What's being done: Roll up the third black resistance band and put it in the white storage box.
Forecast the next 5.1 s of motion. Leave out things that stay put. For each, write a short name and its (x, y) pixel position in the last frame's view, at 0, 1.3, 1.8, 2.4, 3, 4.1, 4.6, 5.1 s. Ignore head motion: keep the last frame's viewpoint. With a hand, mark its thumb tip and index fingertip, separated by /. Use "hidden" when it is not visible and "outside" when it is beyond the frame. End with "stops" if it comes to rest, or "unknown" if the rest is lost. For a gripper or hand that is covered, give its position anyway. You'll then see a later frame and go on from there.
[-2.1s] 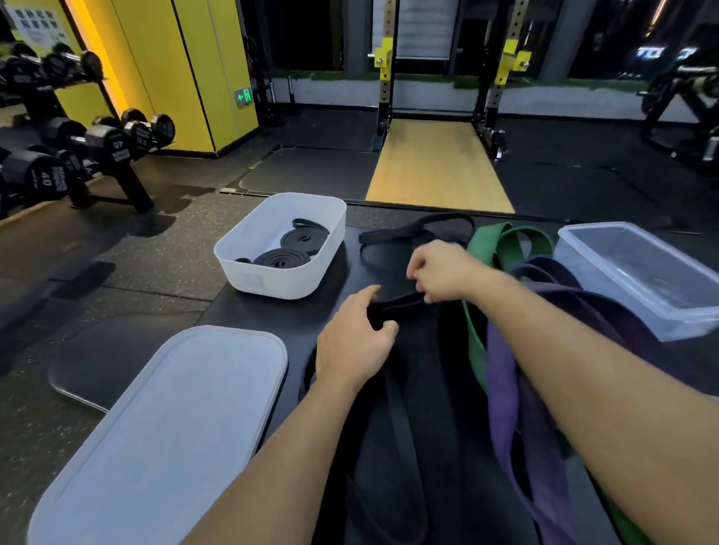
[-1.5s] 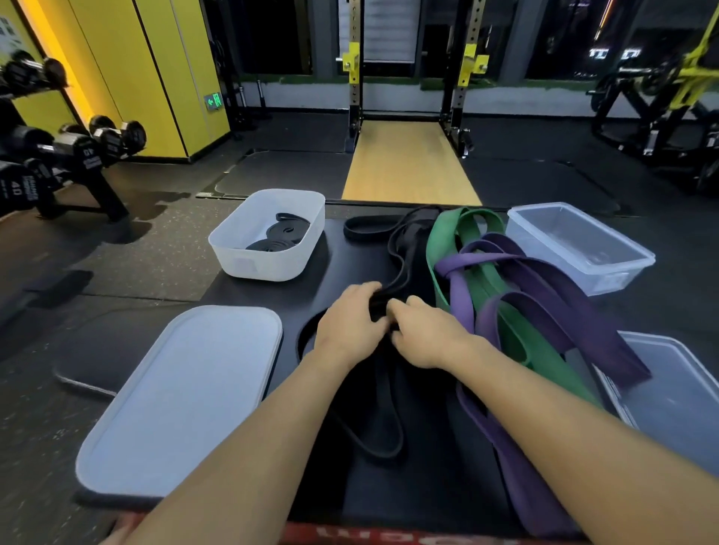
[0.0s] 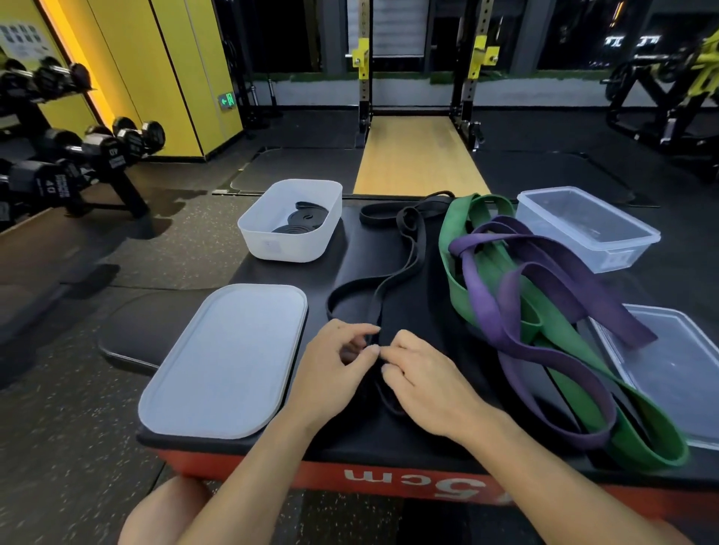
black resistance band: (380, 301) (375, 293) (375, 307) (381, 314) (391, 319) (383, 321) (402, 318) (407, 320)
left hand: (373, 347)/(380, 332) (393, 364)/(392, 364) (395, 375)/(393, 370) (392, 377)/(396, 370) (394, 377)/(396, 369) (380, 365)/(375, 358) (373, 365)/(383, 341) (383, 355)/(392, 345)
right hand: (382, 364)/(383, 375) (410, 376)/(397, 366) (418, 365)/(403, 341) (403, 373)/(399, 355) (415, 364)/(394, 344) (400, 371)/(390, 360) (403, 373)/(388, 366) (397, 375)/(397, 374)

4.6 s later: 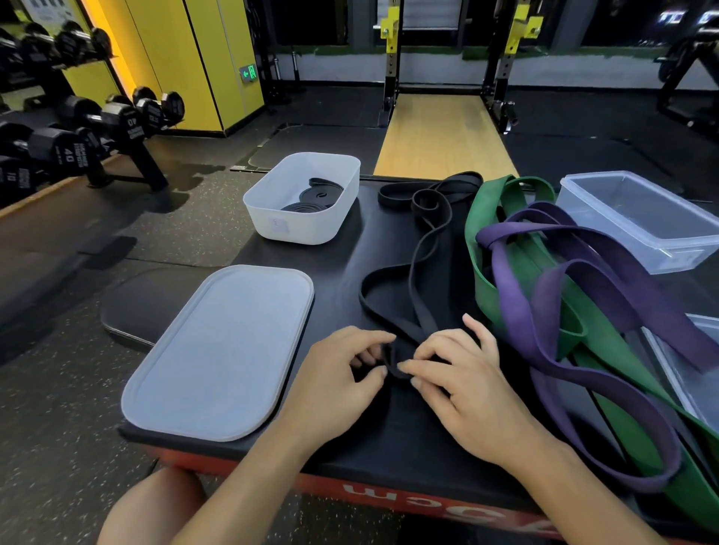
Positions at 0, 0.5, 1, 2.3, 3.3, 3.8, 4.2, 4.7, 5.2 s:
black resistance band: (419, 315) (425, 318) (425, 318) (428, 317) (433, 317) (437, 319) (448, 313) (445, 322) (442, 325)
left hand: (382, 366)/(396, 340) (394, 356)/(405, 345) (392, 360)/(404, 362) (400, 382)/(396, 357) (407, 380)/(404, 369) (403, 381)/(402, 373) (411, 381)/(411, 378) (410, 383)/(406, 376) (419, 401)/(414, 379)
right hand: (416, 378)/(399, 368) (410, 381)/(409, 379) (415, 382)/(413, 373) (404, 391)/(417, 357) (392, 395)/(413, 376) (420, 391)/(407, 364) (421, 393)/(423, 381) (433, 388)/(432, 386) (418, 388)/(417, 389)

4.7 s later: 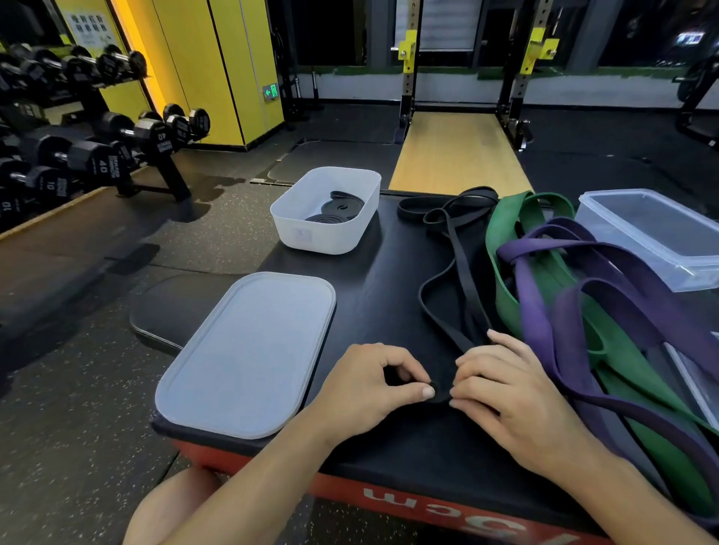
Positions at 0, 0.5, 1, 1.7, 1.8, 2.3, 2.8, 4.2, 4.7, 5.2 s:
black resistance band: (466, 331) (463, 334) (456, 332) (461, 323) (464, 324) (471, 314) (481, 325) (423, 376) (422, 368) (434, 370)
left hand: (431, 390)/(427, 383) (440, 408)/(436, 386) (429, 413)/(411, 349) (433, 377)/(421, 375) (433, 378)/(421, 375) (430, 377)/(418, 378) (429, 377)/(418, 378) (399, 374)/(404, 346) (425, 371)/(412, 365) (425, 376)/(412, 365)
right hand: (454, 396)/(452, 395) (439, 396)/(438, 397) (427, 409)/(407, 372) (413, 402)/(432, 375) (420, 404)/(425, 370) (439, 413)/(449, 357) (451, 399)/(457, 390) (409, 400)/(401, 340) (389, 385)/(431, 369) (450, 385)/(444, 372)

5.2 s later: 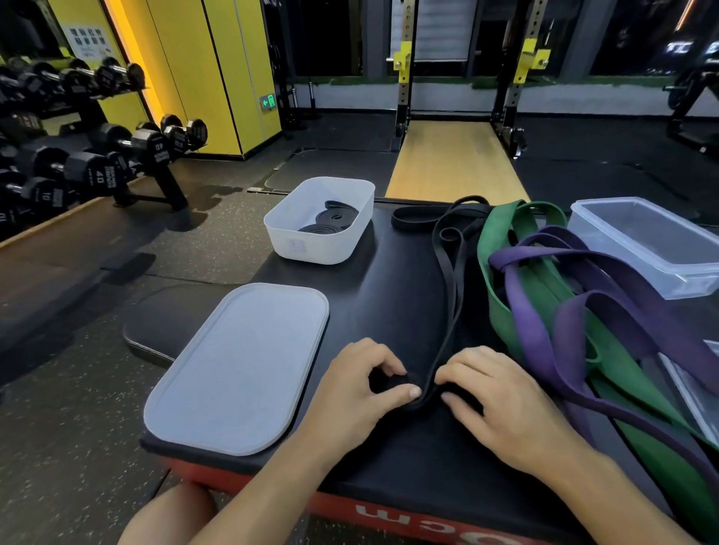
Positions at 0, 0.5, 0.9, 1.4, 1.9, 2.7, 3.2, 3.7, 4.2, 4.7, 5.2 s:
black resistance band: (427, 382) (427, 387) (427, 382) (421, 384) (412, 391) (416, 385) (419, 383) (420, 382) stops
left hand: (419, 388)/(405, 377) (417, 388)/(406, 378) (417, 387)/(407, 378) (416, 389)/(409, 377) (434, 408)/(413, 386) (407, 390)/(413, 375) (418, 393)/(411, 363) (422, 390)/(409, 368) (415, 391)/(409, 363) (409, 381)/(419, 360) (409, 391)/(415, 353)
right hand: (443, 397)/(438, 384) (454, 394)/(450, 394) (455, 398)/(447, 393) (449, 380)/(437, 370) (437, 391)/(423, 381) (407, 414)/(412, 375) (410, 413)/(423, 371) (398, 417)/(409, 366) (414, 417)/(417, 361) (435, 398)/(428, 356) (419, 416)/(413, 351)

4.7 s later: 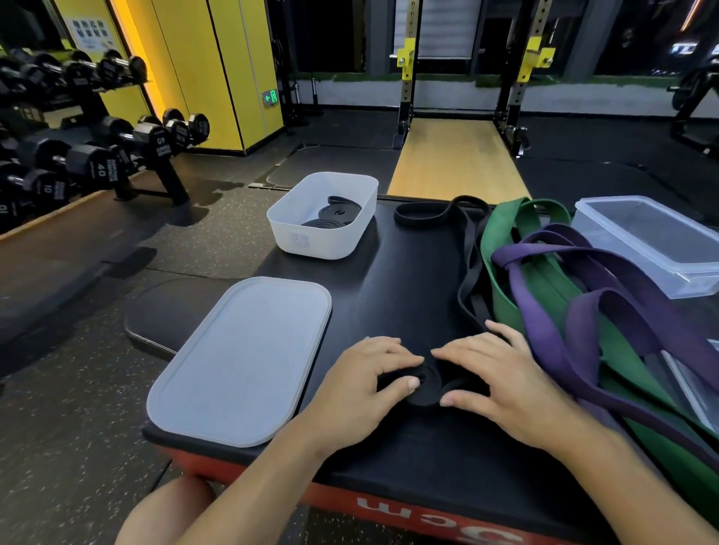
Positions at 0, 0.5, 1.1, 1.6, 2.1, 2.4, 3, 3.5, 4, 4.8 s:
black resistance band: (425, 382) (428, 379) (420, 374) (424, 375) (427, 378) (429, 380) (430, 381) (421, 370) (419, 369) (414, 368)
left hand: (411, 375)/(421, 355) (412, 385)/(418, 347) (416, 379)/(411, 353) (412, 377)/(412, 351) (412, 376)/(416, 349) (409, 378)/(416, 350) (423, 387)/(428, 359) (395, 368)/(417, 350) (421, 389)/(419, 366) (422, 388)/(418, 363)
right hand: (438, 392)/(430, 351) (422, 410)/(416, 345) (390, 404)/(447, 371) (457, 394)/(464, 383) (455, 376)/(433, 347) (454, 399)/(419, 343) (444, 407)/(431, 363) (399, 393)/(423, 356) (459, 375)/(448, 368) (434, 397)/(435, 385)

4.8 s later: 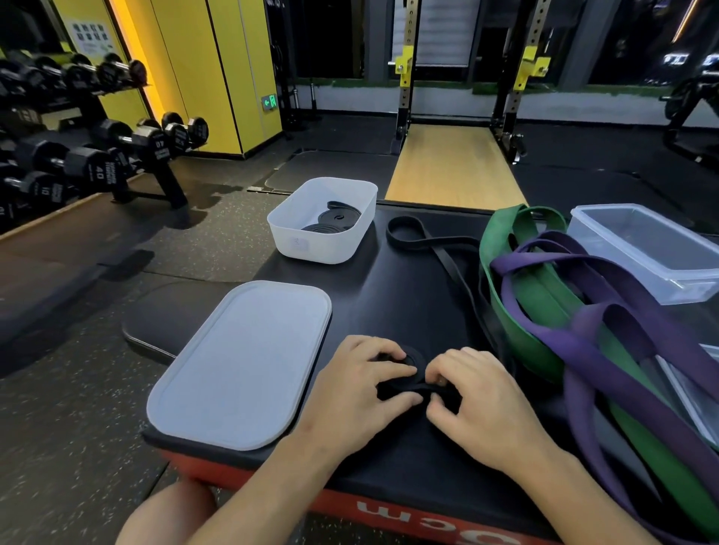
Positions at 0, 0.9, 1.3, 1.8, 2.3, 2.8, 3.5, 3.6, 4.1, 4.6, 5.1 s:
left hand: (421, 393)/(417, 368) (406, 384)/(416, 370) (401, 393)/(416, 376) (374, 379)/(405, 362) (396, 368)/(396, 353) (393, 367)/(395, 355) (393, 369)/(400, 353) (393, 368)/(393, 352) (383, 365)/(389, 354) (390, 368)/(396, 356) (405, 368)/(398, 353)
right hand: (433, 402)/(434, 390) (435, 383)/(420, 336) (422, 387)/(410, 335) (400, 404)/(421, 362) (394, 406)/(421, 368) (394, 402)/(401, 362) (392, 399)/(396, 351) (392, 399)/(397, 352) (401, 399)/(398, 351) (401, 398)/(399, 349) (393, 397)/(405, 354)

